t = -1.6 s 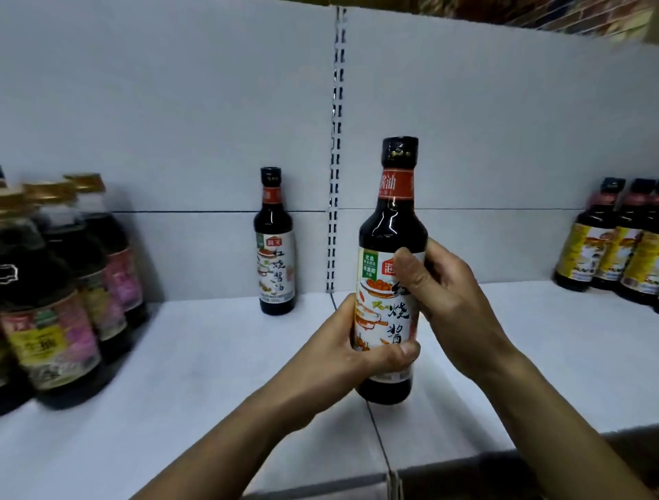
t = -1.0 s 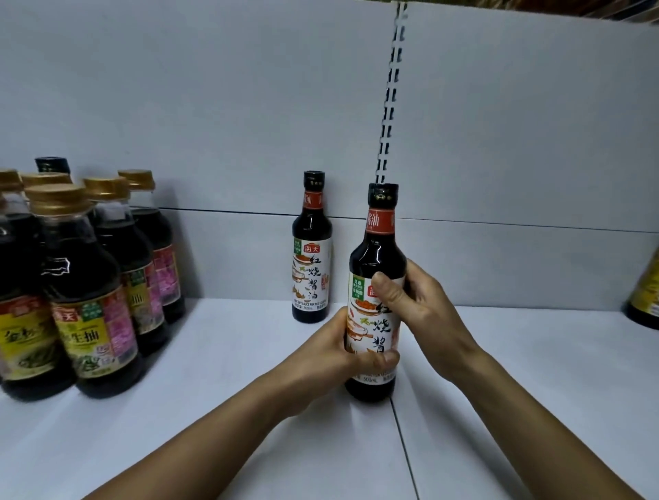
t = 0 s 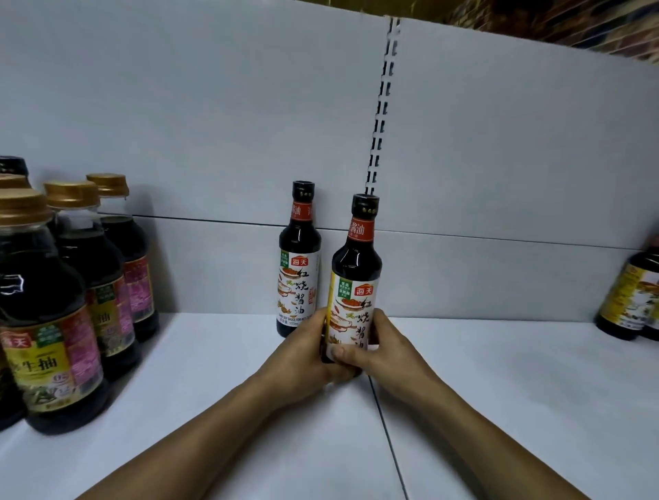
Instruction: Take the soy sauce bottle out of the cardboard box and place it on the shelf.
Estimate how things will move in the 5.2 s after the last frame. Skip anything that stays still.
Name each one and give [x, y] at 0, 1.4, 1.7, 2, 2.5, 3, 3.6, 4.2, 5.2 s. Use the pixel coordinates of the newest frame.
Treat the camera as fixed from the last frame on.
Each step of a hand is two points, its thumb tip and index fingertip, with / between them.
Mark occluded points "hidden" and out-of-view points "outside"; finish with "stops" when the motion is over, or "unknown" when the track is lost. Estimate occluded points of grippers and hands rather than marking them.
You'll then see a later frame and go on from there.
dark soy sauce bottle with white label: [353, 289] [341, 270] [340, 267] [339, 267] [340, 268] [341, 266] [341, 266] hidden hidden
left hand: [359, 370]/[352, 315] [305, 318]/[281, 294] [302, 316]/[284, 297] [299, 316]/[283, 294] [303, 316]/[278, 296] [332, 323]/[329, 324] [497, 397]/[509, 364] outside outside
right hand: [332, 347]/[348, 313] [323, 312]/[349, 304] [325, 317]/[350, 306] [327, 317]/[350, 308] [327, 317]/[351, 306] [350, 333]/[365, 317] [462, 418]/[462, 371] outside outside

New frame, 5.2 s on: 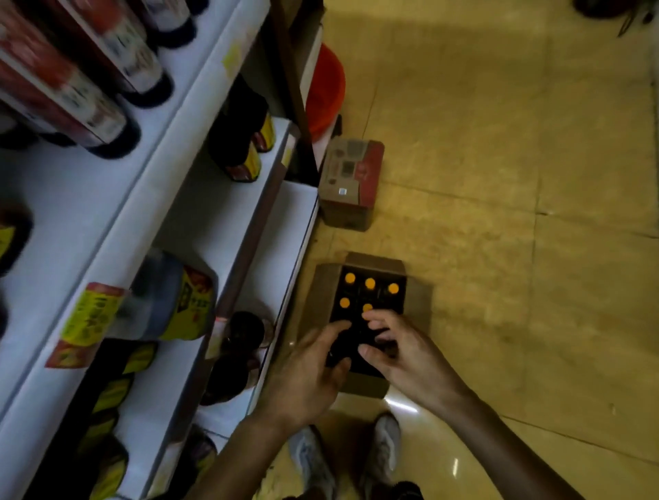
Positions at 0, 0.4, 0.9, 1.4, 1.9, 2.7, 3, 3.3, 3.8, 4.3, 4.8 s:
dark soy sauce bottle with white label: hidden hidden [334, 354] [333, 354] [336, 354] [340, 327] [348, 318] [342, 316] [351, 307] [346, 305] [343, 301]
left hand: [349, 357]/[351, 317] [336, 350]/[339, 325] [332, 332]/[336, 314] [334, 338]/[340, 319] [339, 332]/[346, 317] [349, 327]/[355, 307] [359, 329]/[357, 300] [352, 320]/[356, 310] [362, 323]/[360, 304] [357, 326]/[358, 307] [352, 321]/[356, 311]
right hand: [361, 345]/[362, 312] [344, 351]/[345, 332] [334, 345]/[332, 335] [334, 352]/[326, 346] [335, 357]/[327, 345] [343, 307]/[343, 304] [356, 296]/[353, 289] [350, 300]/[342, 290] [351, 297]/[347, 287] [353, 293]/[347, 285] [345, 300]/[338, 291]

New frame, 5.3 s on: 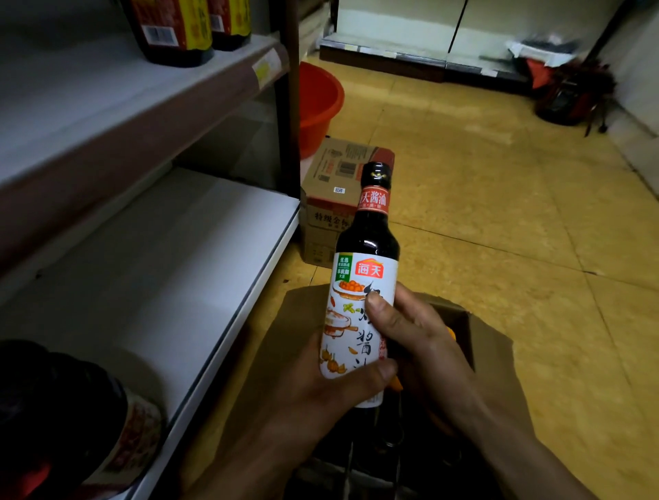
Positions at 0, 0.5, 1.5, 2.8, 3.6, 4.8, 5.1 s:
dark soy sauce bottle with white label: [360, 299] [358, 283] [377, 467] hidden hidden hidden hidden
left hand: [400, 374]/[376, 320] [393, 367]/[366, 307] outside unknown
right hand: [367, 301]/[347, 283] [365, 293]/[346, 272] outside/[368, 448] unknown

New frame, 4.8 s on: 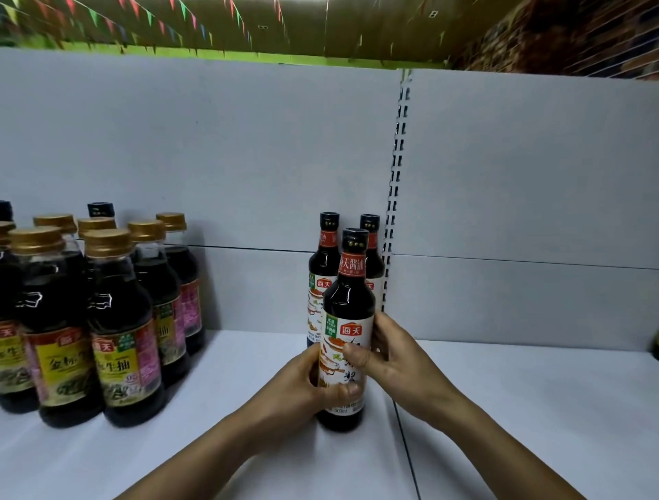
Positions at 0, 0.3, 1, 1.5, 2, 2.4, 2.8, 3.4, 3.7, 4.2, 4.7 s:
dark soy sauce bottle with white label: [347, 335] [337, 326] [332, 316] [331, 311] [331, 310] [331, 309] [330, 308] [329, 305] [326, 309] [326, 309] hidden
left hand: [359, 386]/[358, 350] [346, 375]/[347, 339] [334, 364]/[325, 337] [337, 371]/[325, 327] [335, 369]/[321, 326] [335, 367]/[321, 326] [331, 367]/[316, 330] [329, 347]/[300, 310] [368, 356]/[363, 336] outside unknown
right hand: [342, 345]/[344, 313] [327, 349]/[332, 305] [317, 350]/[333, 317] [319, 356]/[332, 321] [322, 354]/[333, 320] [324, 355]/[334, 319] [319, 355]/[336, 326] [328, 348]/[346, 312] [375, 353]/[388, 315] outside unknown

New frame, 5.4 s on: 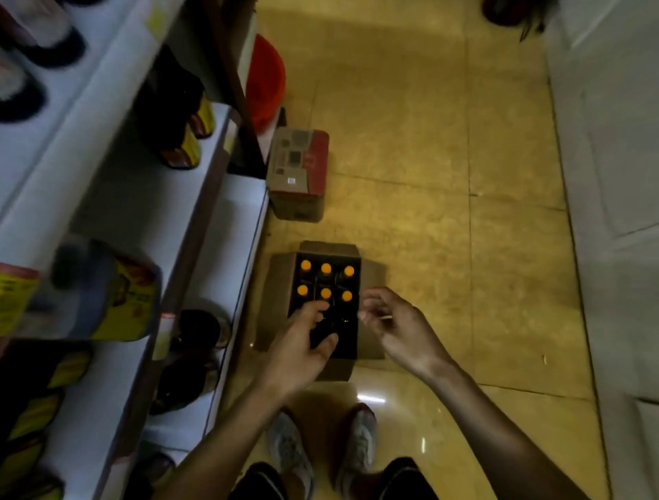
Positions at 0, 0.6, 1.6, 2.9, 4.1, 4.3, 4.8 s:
dark soy sauce bottle with white label: hidden hidden [343, 321] [343, 286] [335, 271] [335, 275] [337, 326]
left hand: [334, 335]/[328, 302] [333, 317]/[334, 301] [338, 332]/[344, 303] [350, 314]/[349, 293] [343, 304]/[336, 284] [342, 310]/[334, 287] [355, 379]/[341, 346]
right hand: [361, 312]/[359, 293] [344, 317]/[343, 301] [340, 314]/[343, 303] [343, 283]/[337, 267] [337, 279]/[335, 264] [338, 287]/[336, 268] [344, 341]/[343, 311]

